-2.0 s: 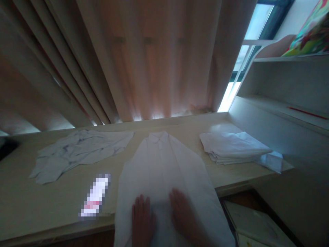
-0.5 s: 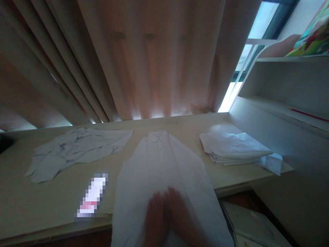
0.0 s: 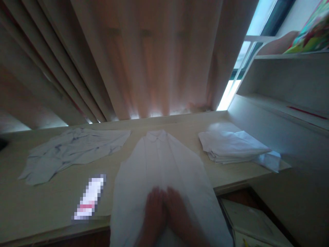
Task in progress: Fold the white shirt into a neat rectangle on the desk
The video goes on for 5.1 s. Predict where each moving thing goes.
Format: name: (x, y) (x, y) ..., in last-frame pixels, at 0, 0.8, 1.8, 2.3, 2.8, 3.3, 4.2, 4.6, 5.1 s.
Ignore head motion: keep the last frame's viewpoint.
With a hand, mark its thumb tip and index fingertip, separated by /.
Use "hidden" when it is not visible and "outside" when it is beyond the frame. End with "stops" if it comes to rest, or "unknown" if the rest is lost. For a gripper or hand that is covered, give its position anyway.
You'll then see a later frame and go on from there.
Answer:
left hand: (162, 203)/(164, 193) (162, 197)/(163, 189) (160, 190)/(160, 189) (149, 188)/(150, 183) (115, 187)/(111, 183) (153, 192)/(155, 188) (162, 192)/(162, 193) (163, 191)/(162, 193) (162, 190)/(163, 190)
right hand: (168, 205)/(162, 195) (169, 197)/(164, 188) (166, 189)/(165, 190) (169, 193)/(165, 188) (170, 194)/(165, 187) (170, 192)/(165, 186) (167, 190)/(165, 189) (167, 190)/(165, 190) (166, 186)/(164, 184)

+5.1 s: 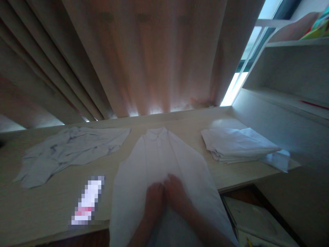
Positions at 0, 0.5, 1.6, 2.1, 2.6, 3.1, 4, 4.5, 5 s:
left hand: (163, 192)/(165, 191) (157, 185)/(158, 178) (160, 181)/(160, 174) (158, 175)/(157, 168) (156, 175)/(155, 167) (156, 175)/(154, 167) stops
right hand: (167, 187)/(165, 186) (167, 187)/(165, 186) (163, 174)/(163, 165) (163, 174)/(163, 165) (163, 170)/(162, 166) stops

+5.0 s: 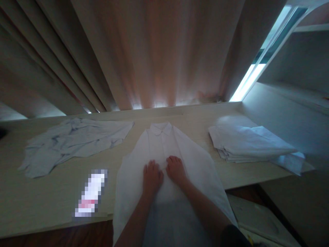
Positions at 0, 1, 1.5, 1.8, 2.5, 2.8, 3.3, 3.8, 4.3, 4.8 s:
left hand: (160, 172)/(158, 165) (160, 171)/(158, 163) (160, 172)/(158, 163) (160, 172)/(159, 164) (159, 172)/(158, 165) (149, 173)/(148, 167) (147, 172)/(147, 167) stops
right hand: (169, 165)/(167, 161) (169, 165)/(167, 159) (169, 165)/(167, 158) (169, 166)/(167, 159) (173, 165)/(172, 157) (173, 165)/(173, 159) (174, 165)/(174, 161) (174, 165)/(174, 157) stops

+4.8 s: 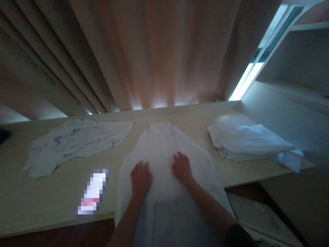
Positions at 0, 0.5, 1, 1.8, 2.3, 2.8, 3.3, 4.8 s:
left hand: (148, 172)/(147, 163) (147, 172)/(147, 162) (148, 172)/(147, 163) (147, 172)/(147, 163) (147, 172)/(146, 162) (147, 172)/(146, 162) (148, 172)/(147, 163) (143, 178)/(142, 173)
right hand: (174, 164)/(174, 156) (174, 164)/(174, 155) (174, 163)/(174, 155) (174, 162)/(175, 154) (174, 163)/(175, 154) (174, 163)/(175, 153) (173, 165)/(175, 155) (188, 164)/(186, 159)

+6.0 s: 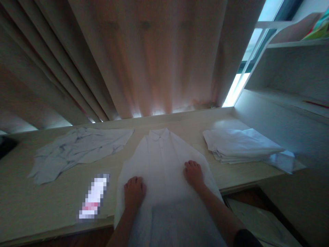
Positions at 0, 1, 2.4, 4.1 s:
left hand: (142, 183)/(141, 181) (142, 183)/(141, 180) (142, 184)/(142, 181) (133, 231)/(136, 230)
right hand: (186, 168)/(186, 166) (187, 168)/(186, 165) (186, 168)/(186, 166) (189, 230)/(188, 218)

